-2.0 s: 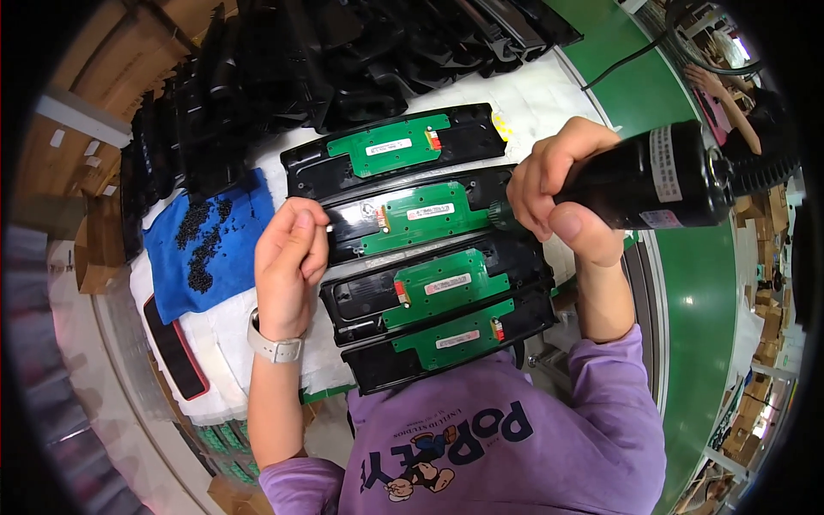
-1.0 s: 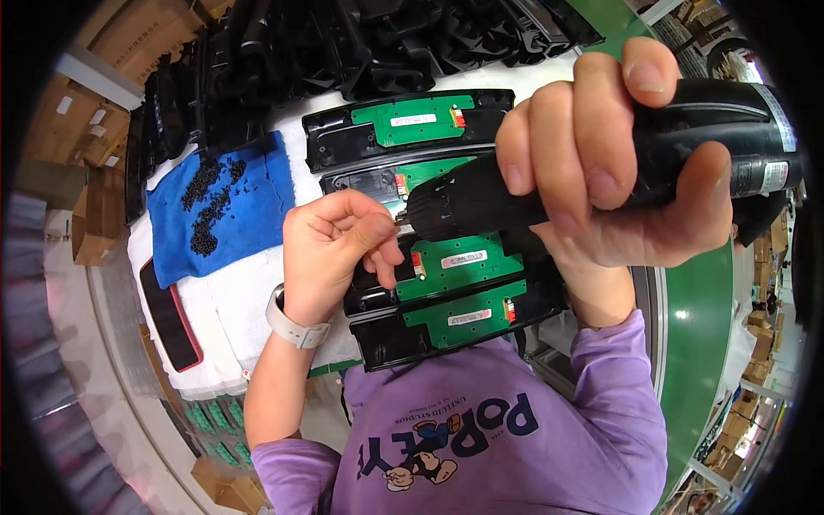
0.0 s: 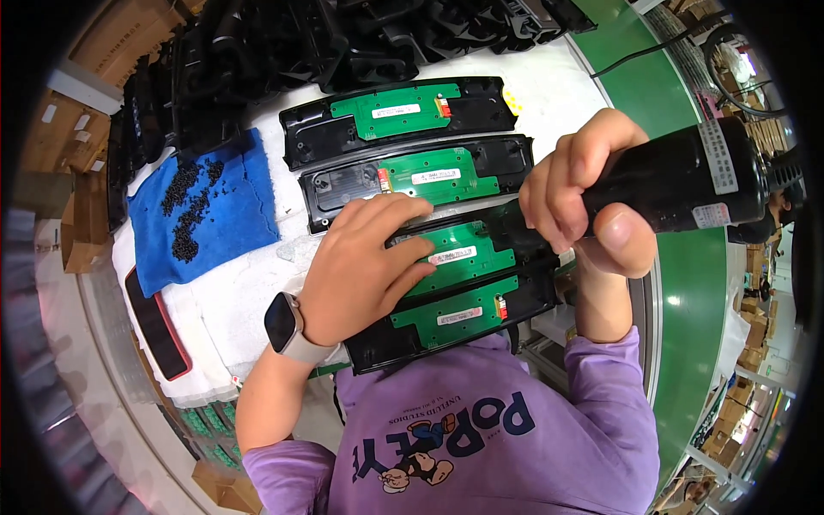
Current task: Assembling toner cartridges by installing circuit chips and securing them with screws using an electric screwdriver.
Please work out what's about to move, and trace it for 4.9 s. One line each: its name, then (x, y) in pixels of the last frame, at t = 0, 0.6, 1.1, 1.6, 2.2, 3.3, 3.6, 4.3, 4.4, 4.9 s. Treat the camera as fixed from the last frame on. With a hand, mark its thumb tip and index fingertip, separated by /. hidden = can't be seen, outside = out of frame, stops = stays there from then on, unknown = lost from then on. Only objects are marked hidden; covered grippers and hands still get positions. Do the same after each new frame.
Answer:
black electric screwdriver: (650, 183) (680, 178) (592, 134) (610, 163) (607, 155) (596, 134) (592, 131) (599, 128) (605, 132) (697, 120)
black panel with green circuit board: (418, 180) (418, 180) (422, 167) (404, 114) (393, 122) stops
black panel with green circuit board: (445, 257) (440, 249) (430, 240) (430, 240) (431, 230) (426, 187) stops
black panel with green circuit board: (451, 319) (451, 319) (451, 319) (451, 319) (449, 298) (445, 246) stops
left hand: (425, 270)/(422, 249) (415, 249)/(418, 232) (380, 219)/(379, 158) (331, 107)/(330, 95) (449, 337)/(428, 266) (318, 224)/(313, 192) (204, 209)/(193, 204) (198, 195)/(199, 200) (210, 198)/(214, 201) (297, 192)/(308, 189)
right hand: (607, 224)/(585, 160) (648, 234)/(618, 162) (585, 147)/(603, 124) (575, 162)/(592, 139) (574, 163)/(586, 139) (590, 137)/(608, 118) (584, 127)/(603, 112) (587, 135)/(603, 127) (593, 137)/(605, 134) (759, 137)/(690, 34)

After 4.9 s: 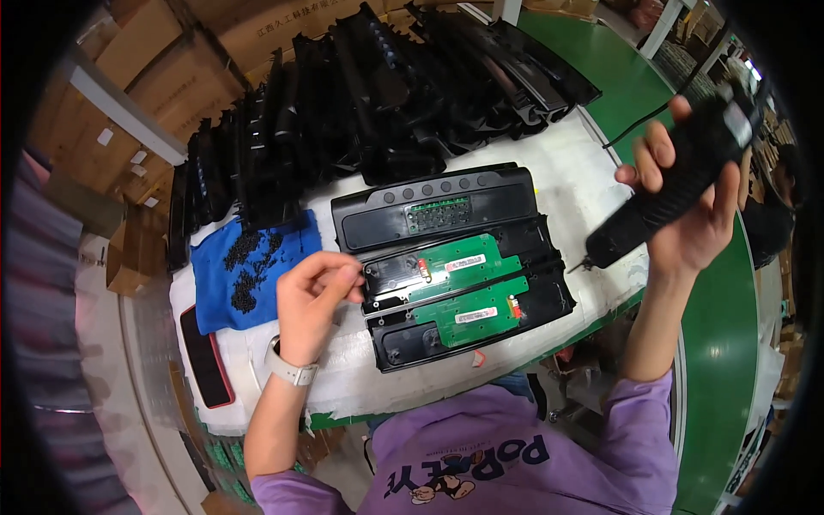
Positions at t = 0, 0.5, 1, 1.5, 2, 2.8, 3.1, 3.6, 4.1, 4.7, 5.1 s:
black electric screwdriver: (672, 180) (521, 170) (509, 210) (509, 219) (494, 225) (474, 164) (463, 155) (450, 154) (491, 150) (501, 183) (494, 169)
left hand: (349, 267)/(358, 265) (390, 267)/(397, 264) (412, 287)/(407, 281) (413, 285)/(404, 284) (414, 290)/(408, 287) (408, 289)/(404, 285) (391, 273)/(392, 263) (406, 279)/(408, 271) (400, 272)/(400, 255) (401, 282)/(401, 266) (415, 299)/(399, 243)
right hand: (732, 173)/(660, 94) (718, 138)/(546, 17) (693, 221)/(521, 86) (642, 249)/(508, 132) (572, 258)/(461, 145) (436, 122)/(406, 120) (411, 171)/(399, 155) (388, 211)/(395, 185) (446, 175)/(404, 155) (596, 113)/(482, 99) (544, 87)/(465, 85)

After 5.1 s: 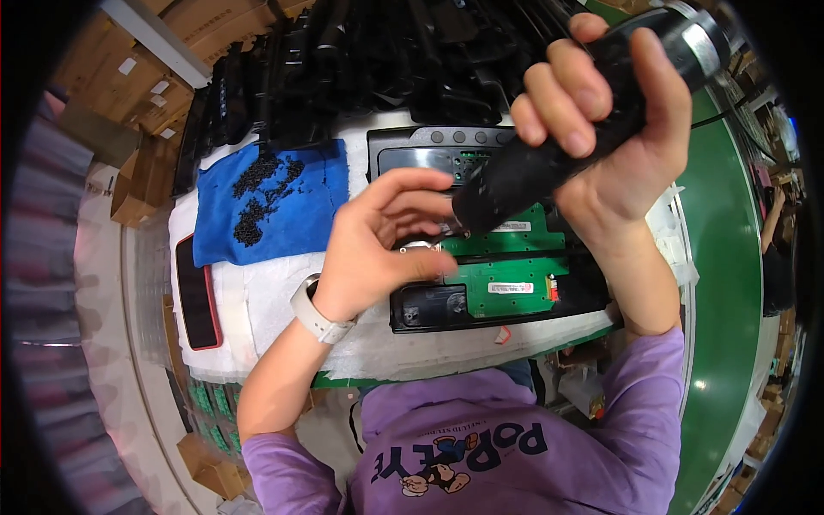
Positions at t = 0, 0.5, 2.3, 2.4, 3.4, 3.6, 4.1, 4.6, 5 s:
black electric screwdriver: (592, 116) (570, 148) (673, 146) (684, 148) (658, 180) (647, 178) (654, 164) (649, 167) (606, 138)
black panel with green circuit board: (496, 236) (467, 235) (487, 230) stops
left hand: (452, 255)/(443, 187) (445, 271)/(451, 218) (302, 162)/(321, 160) (327, 168)/(345, 168) (421, 231)/(435, 234) (421, 232)/(435, 235) (396, 203)/(406, 197) (408, 206)/(424, 213) (419, 218)/(423, 210)
right hand: (660, 47)/(577, 15) (478, 227)/(461, 138) (731, 192)/(627, 78) (740, 195)/(632, 74) (769, 230)/(669, 93) (764, 211)/(667, 88) (711, 173)/(613, 92) (573, 193)/(566, 148) (492, 201)/(504, 157)

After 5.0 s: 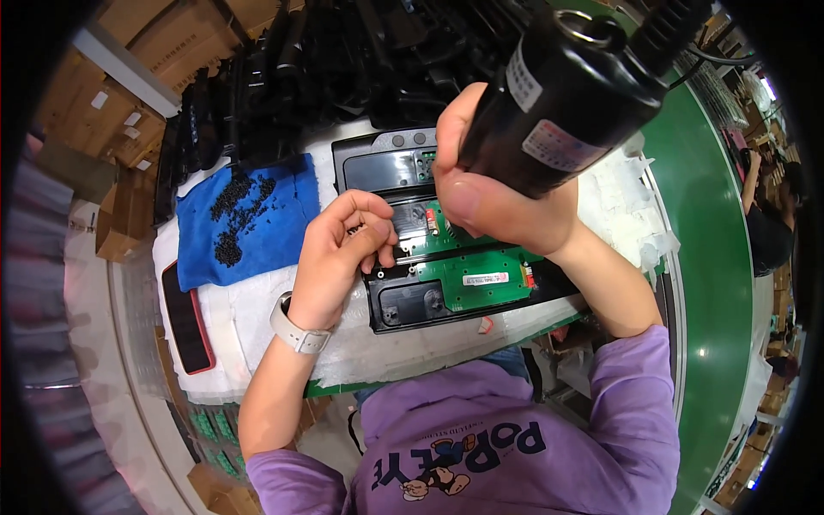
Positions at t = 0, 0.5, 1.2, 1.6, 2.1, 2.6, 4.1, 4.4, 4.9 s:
black electric screwdriver: (547, 116) (607, 159) (613, 146) (599, 158) (586, 181) (607, 183) (626, 120) (631, 128) (600, 119)
left hand: (387, 221)/(389, 213) (415, 250)/(422, 241) (416, 244)/(412, 215) (355, 204)/(368, 195) (369, 197)/(385, 202) (387, 208)/(390, 204) (360, 208)/(375, 199) (360, 207)/(377, 208) (385, 219)/(384, 210)
right hand: (441, 193)/(450, 149) (704, 147)/(629, 80) (637, 118)/(575, 94) (510, 208)/(509, 159) (471, 267)/(474, 202) (511, 265)/(490, 184) (580, 135)/(543, 102) (575, 144)/(545, 110) (519, 170)/(524, 130)

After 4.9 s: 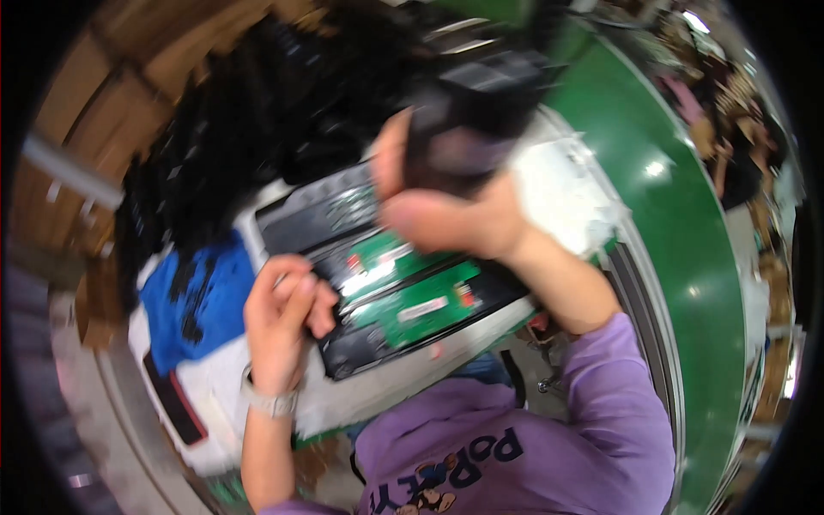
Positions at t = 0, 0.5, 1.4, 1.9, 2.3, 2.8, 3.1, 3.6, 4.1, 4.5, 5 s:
black electric screwdriver: (463, 129) (515, 135) (525, 178) (433, 108) (424, 107) (397, 111) (450, 127) (499, 189) (522, 162) (534, 172) (526, 199)
left hand: (310, 278)/(309, 269) (298, 281)/(307, 298) (347, 319)/(341, 321) (275, 274)/(285, 259) (292, 271)/(312, 260) (290, 265)/(309, 268) (300, 273)/(301, 263) (352, 302)/(358, 296) (338, 295)/(344, 288) (283, 275)/(289, 256) (305, 291)/(303, 264)
right hand: (384, 217)/(387, 171) (454, 198)/(435, 162) (503, 173)/(450, 165) (375, 138)/(364, 125) (355, 146)/(355, 132) (327, 170)/(347, 158) (389, 167)/(371, 138) (609, 157)/(491, 106) (610, 131)/(512, 99) (511, 230)/(470, 168) (434, 281)/(444, 216)

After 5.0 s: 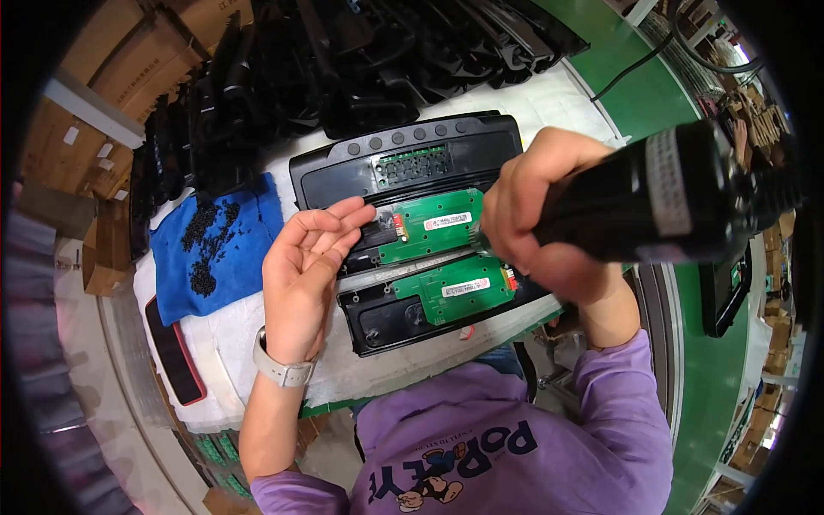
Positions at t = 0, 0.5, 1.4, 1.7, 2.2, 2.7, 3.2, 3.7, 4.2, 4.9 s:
black electric screwdriver: (624, 200) (627, 201) (624, 221) (633, 214) (625, 224) (625, 196) (691, 164) (660, 149) (633, 175) (648, 214)
left hand: (339, 250)/(343, 220) (323, 233)/(343, 214) (383, 262)/(393, 255) (393, 267)/(396, 268) (382, 261)/(386, 255) (398, 293)/(397, 280) (381, 264)/(384, 252) (387, 270)/(385, 259) (389, 274)/(387, 262) (194, 260)/(175, 252)
right hand: (522, 265)/(531, 196) (581, 252)/(532, 156) (648, 225)/(604, 174) (644, 222)/(606, 170) (627, 232)/(594, 182) (648, 179)/(589, 146) (639, 192)/(612, 169) (590, 183)/(575, 137) (528, 213)/(550, 197) (714, 236)/(680, 175)

